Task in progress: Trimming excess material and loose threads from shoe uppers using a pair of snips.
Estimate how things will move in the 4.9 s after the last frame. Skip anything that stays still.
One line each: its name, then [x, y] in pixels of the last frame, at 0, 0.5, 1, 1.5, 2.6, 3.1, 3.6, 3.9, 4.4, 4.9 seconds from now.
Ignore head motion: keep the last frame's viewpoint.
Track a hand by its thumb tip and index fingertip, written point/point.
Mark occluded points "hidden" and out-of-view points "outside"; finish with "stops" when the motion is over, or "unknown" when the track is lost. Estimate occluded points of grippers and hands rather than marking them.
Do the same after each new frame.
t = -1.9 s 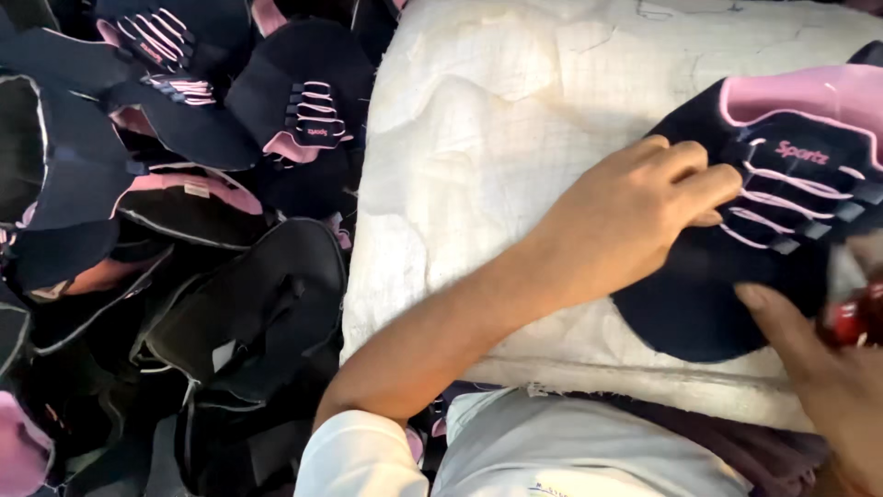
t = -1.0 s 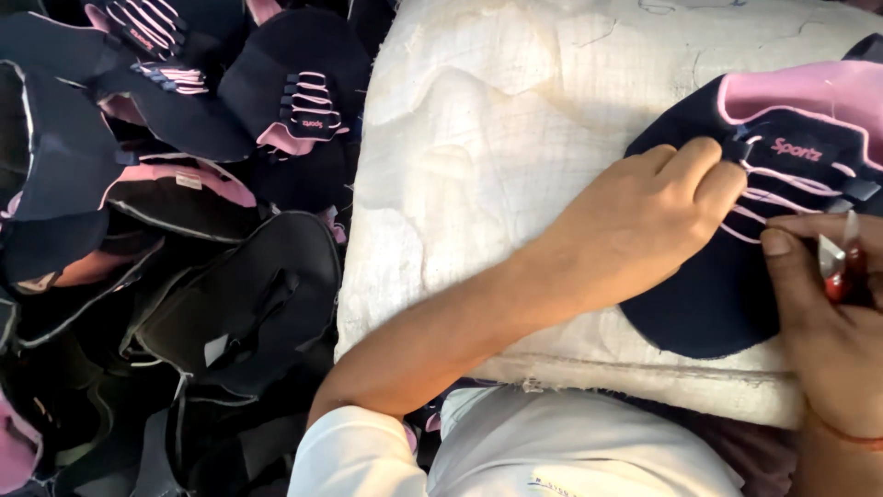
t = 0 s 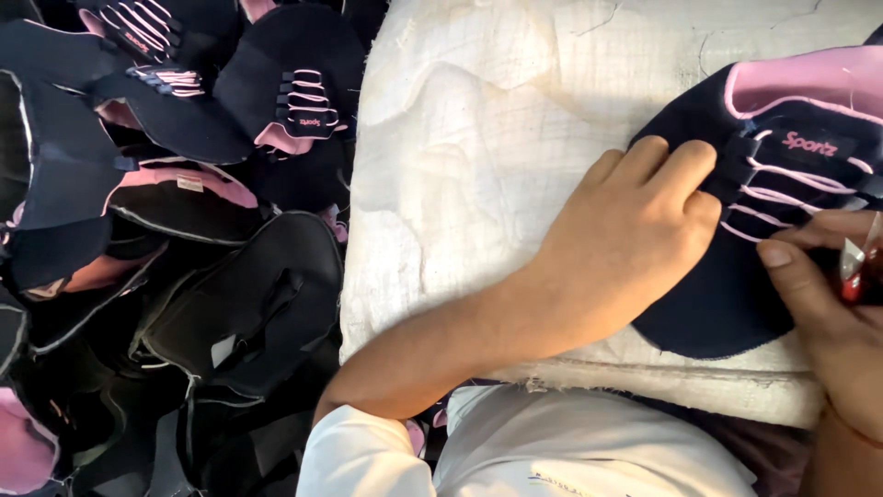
navy shoe upper with pink lining and laces: [766, 204] [776, 208] [768, 211] [767, 204] [747, 193] [738, 204] [736, 212] [738, 215] [698, 267] [706, 267]
red-handled thread snips: [858, 269] [806, 279] [814, 273] [813, 265] [738, 246] [725, 266] [719, 283] [716, 281] outside outside
left hand: [683, 230]/[674, 224] [698, 187]/[684, 187] [675, 227]/[675, 240] [721, 264]/[736, 189] [655, 183]/[674, 181] [697, 161]/[706, 100] [624, 22]/[639, 6] [729, 133]/[727, 120] [729, 179]/[701, 166] [707, 148]/[719, 146]
right hand: [778, 256]/[825, 247] [764, 310]/[815, 290] [773, 300]/[822, 286] [773, 297]/[823, 279] [722, 264]/[757, 250] [692, 274]/[750, 241] [681, 293]/[747, 254] [680, 295]/[742, 250] [854, 250]/outside [831, 236]/[867, 220]

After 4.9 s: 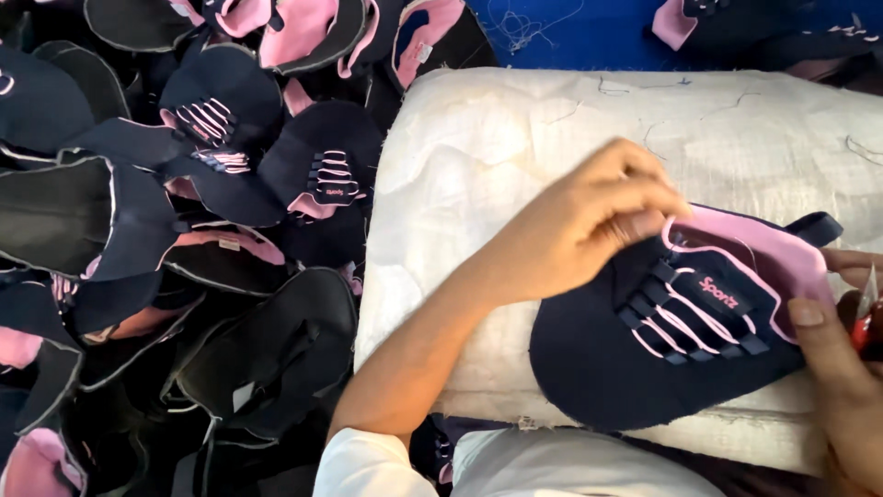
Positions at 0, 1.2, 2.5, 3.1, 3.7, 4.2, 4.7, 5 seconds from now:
navy shoe upper with pink lining and laces: [679, 315] [664, 327] [692, 331] [690, 333] [671, 324] [689, 331] [699, 320] [681, 333]
red-handled thread snips: [866, 318] [733, 278] [859, 334] [820, 346] [810, 331] [804, 320] [876, 334] [784, 327]
left hand: [658, 208]/[670, 208] [639, 239]/[648, 232] [730, 289]/[713, 274] [722, 288]/[704, 274] [695, 265]/[717, 253] [702, 255]/[734, 230] [721, 332]/[753, 298] [702, 312]/[750, 288]
right hand: [798, 294]/[834, 282] [722, 301]/[742, 275] [829, 345]/[846, 324] [804, 377]/[833, 330] unknown

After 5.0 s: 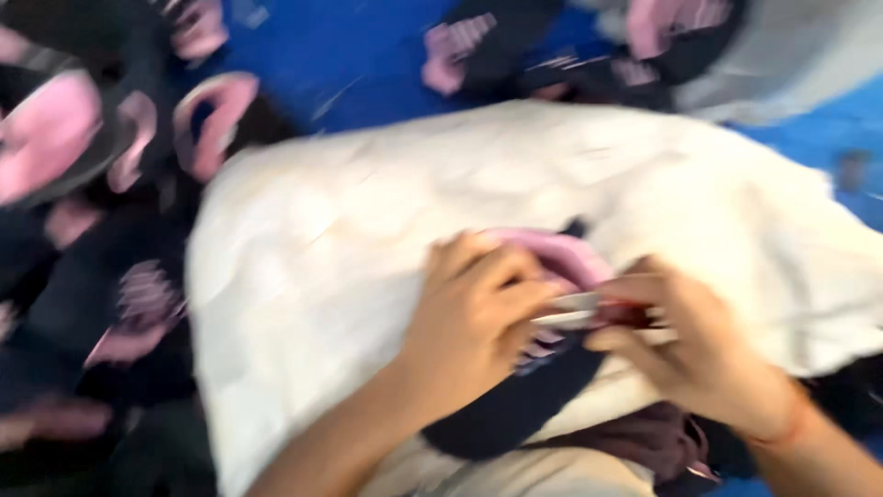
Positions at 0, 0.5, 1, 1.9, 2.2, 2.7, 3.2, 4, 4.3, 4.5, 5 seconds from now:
navy shoe upper with pink lining and laces: [531, 345] [537, 344] [582, 326] [569, 317] [548, 333] [567, 318] [606, 229] [586, 150] [581, 154] [582, 162] [578, 149]
red-handled thread snips: [600, 311] [604, 309] [681, 298] [681, 309] [681, 314] [728, 268] [715, 234] [679, 207] [670, 211] [681, 209] [626, 234]
left hand: [535, 323]/[556, 293] [511, 324]/[535, 304] [537, 291]/[558, 297] [399, 210]/[379, 187] [512, 256]/[501, 233] [602, 335]/[593, 293] [606, 355]/[627, 347] [561, 237]/[562, 207] [513, 225]/[523, 218] [518, 226]/[516, 223] [535, 220]/[518, 222]
right hand: [592, 343]/[609, 292] [613, 342]/[619, 300] [683, 321]/[681, 271] [674, 339]/[684, 300] [650, 336]/[675, 294] [690, 263]/[672, 252] [685, 262]/[667, 236] [637, 211]/[635, 199] [621, 214]/[623, 200] [628, 210]/[632, 204] [597, 237]/[646, 208]

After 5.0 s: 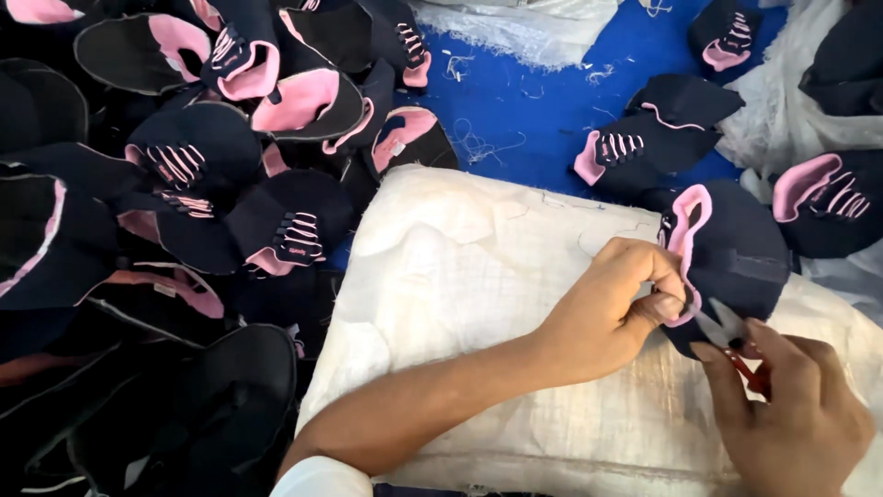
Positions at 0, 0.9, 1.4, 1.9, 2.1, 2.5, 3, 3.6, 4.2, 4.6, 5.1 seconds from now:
navy shoe upper with pink lining and laces: [724, 262] [734, 282] [722, 283] [702, 296] [695, 299] [690, 305] [718, 312] [717, 304] [717, 310] [715, 310] [707, 298]
red-handled thread snips: [740, 348] [814, 321] [737, 363] [766, 360] [756, 359] [759, 354] [781, 400] [734, 384] [744, 397] [742, 395] [771, 467]
left hand: [674, 304]/[662, 299] [669, 295]/[666, 289] [702, 338]/[704, 320] [657, 286]/[645, 287] [653, 276]/[642, 273] [656, 339]/[656, 316] [654, 326]/[658, 323] [653, 339]/[666, 335] [648, 333]/[655, 326] [665, 336]/[662, 297] [661, 347]/[672, 288]
right hand: [709, 342]/[767, 332] [766, 330]/[795, 329] [704, 361]/[730, 342] [722, 352]/[734, 350] [718, 352]/[733, 346] [716, 347]/[731, 346] [747, 428]/[796, 419] [722, 409]/[755, 415] [724, 413]/[760, 392] [718, 407]/[751, 395] [720, 440]/[753, 429]

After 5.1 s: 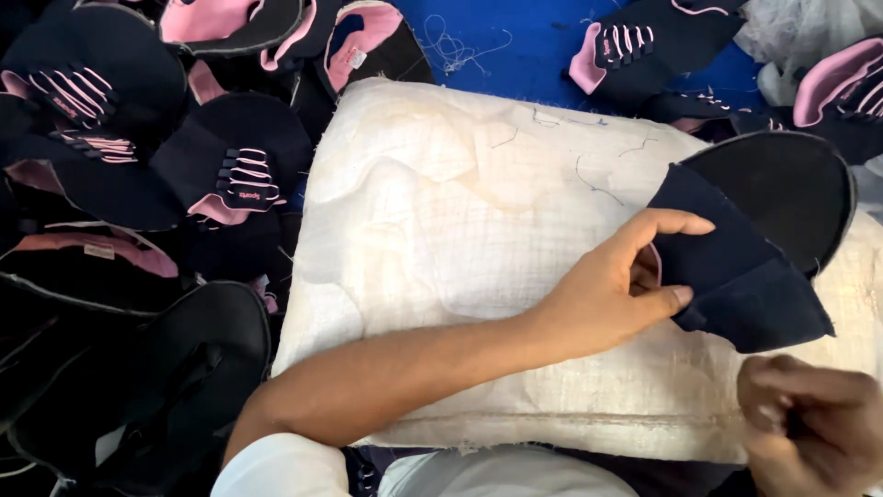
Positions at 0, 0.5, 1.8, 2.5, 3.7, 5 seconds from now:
navy shoe upper with pink lining and laces: [749, 242] [745, 248] [739, 268] [736, 265] [746, 263] [737, 271]
red-handled thread snips: [793, 418] [832, 325] [837, 337] [833, 341] [741, 385] [733, 396]
left hand: [685, 301]/[703, 229] [683, 288]/[712, 249] [674, 320]/[689, 322] [696, 363]/[732, 355] [682, 315]/[693, 318] [704, 336]/[716, 343]
right hand: [738, 390]/[774, 376] [792, 312]/[815, 300] [782, 329]/[788, 339] [777, 334]/[786, 341] [714, 397]/[765, 376] [712, 404]/[749, 377]

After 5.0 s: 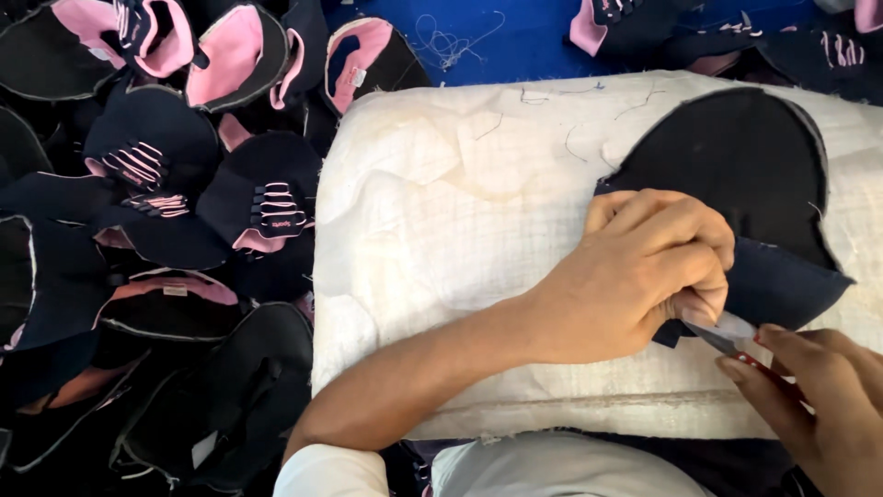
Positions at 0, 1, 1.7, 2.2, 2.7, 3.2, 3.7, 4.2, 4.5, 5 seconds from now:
navy shoe upper with pink lining and laces: [731, 221] [713, 220] [713, 87] [742, 95] [727, 103] [731, 120] [750, 126] [735, 123] [728, 126] [753, 94]
red-handled thread snips: [752, 356] [874, 274] [819, 222] [814, 216] [757, 193] [768, 193] [788, 155] [773, 182] [766, 171] outside
left hand: [690, 299]/[699, 305] [660, 251]/[645, 165] [657, 220]/[634, 169] [681, 195]/[651, 156] [665, 193]/[646, 168] [673, 216]/[643, 180] [673, 228]/[651, 168] [669, 225]/[647, 162] [666, 231]/[641, 174] [668, 246]/[714, 230]
right hand: [730, 367]/[767, 334] [802, 273]/[841, 261] [762, 216]/[804, 202] [762, 196]/[778, 180] [735, 207]/[753, 166] [745, 203]/[755, 178] [766, 176]/[771, 163] [742, 194]/[762, 169] [752, 187]/[749, 178] outside

